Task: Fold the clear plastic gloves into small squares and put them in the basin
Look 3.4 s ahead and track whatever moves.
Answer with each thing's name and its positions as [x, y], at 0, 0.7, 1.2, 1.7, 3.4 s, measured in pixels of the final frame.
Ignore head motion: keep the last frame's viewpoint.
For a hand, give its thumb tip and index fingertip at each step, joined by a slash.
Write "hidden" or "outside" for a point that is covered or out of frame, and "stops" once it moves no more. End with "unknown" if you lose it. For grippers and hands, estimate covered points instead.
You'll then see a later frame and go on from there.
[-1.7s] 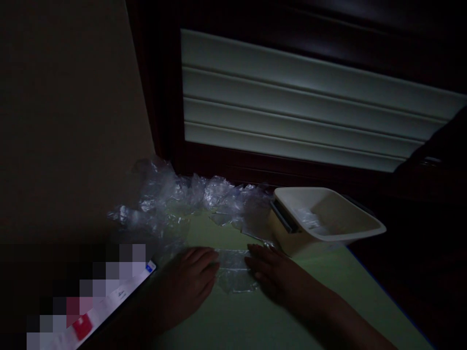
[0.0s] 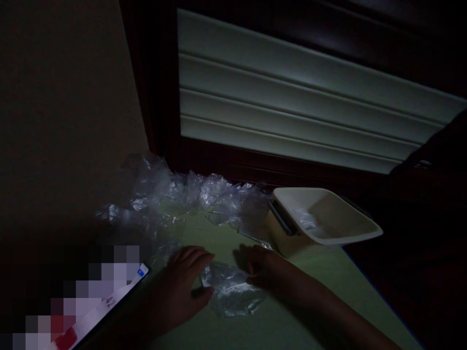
left hand: [202, 285]/[215, 260] [201, 282]/[219, 266] [200, 281]/[217, 265] [201, 282]/[215, 276] [190, 335]/[222, 306]
right hand: [252, 281]/[251, 277] [249, 287]/[231, 262] [251, 282]/[234, 266] [256, 277]/[233, 258] [241, 333]/[228, 282]

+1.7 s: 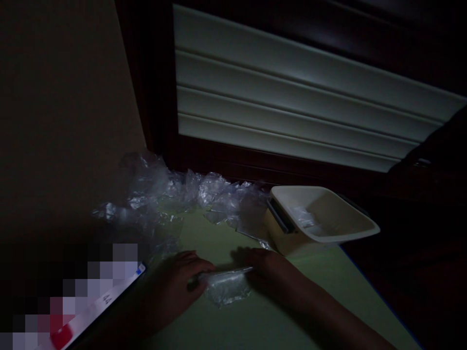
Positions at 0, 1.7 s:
left hand: [199, 279]/[213, 274] [187, 332]/[219, 304]
right hand: [253, 274]/[231, 256] [237, 330]/[225, 280]

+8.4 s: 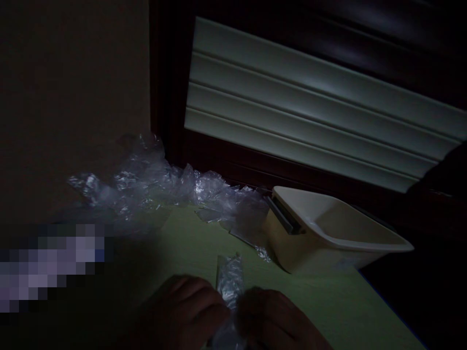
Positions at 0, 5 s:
clear plastic glove: [229, 297] [309, 221]
left hand: [219, 346]/[230, 324] [300, 234]/[304, 233]
right hand: [251, 332]/[237, 335] [311, 206]/[309, 203]

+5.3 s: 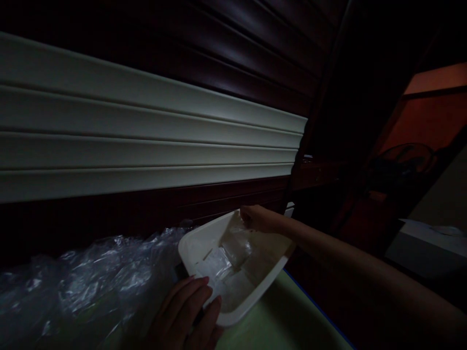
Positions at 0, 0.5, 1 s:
clear plastic glove: [238, 238] [238, 251] [239, 250]
right hand: [240, 229]/[239, 223] [239, 246]/[235, 240] [233, 244]/[230, 237]

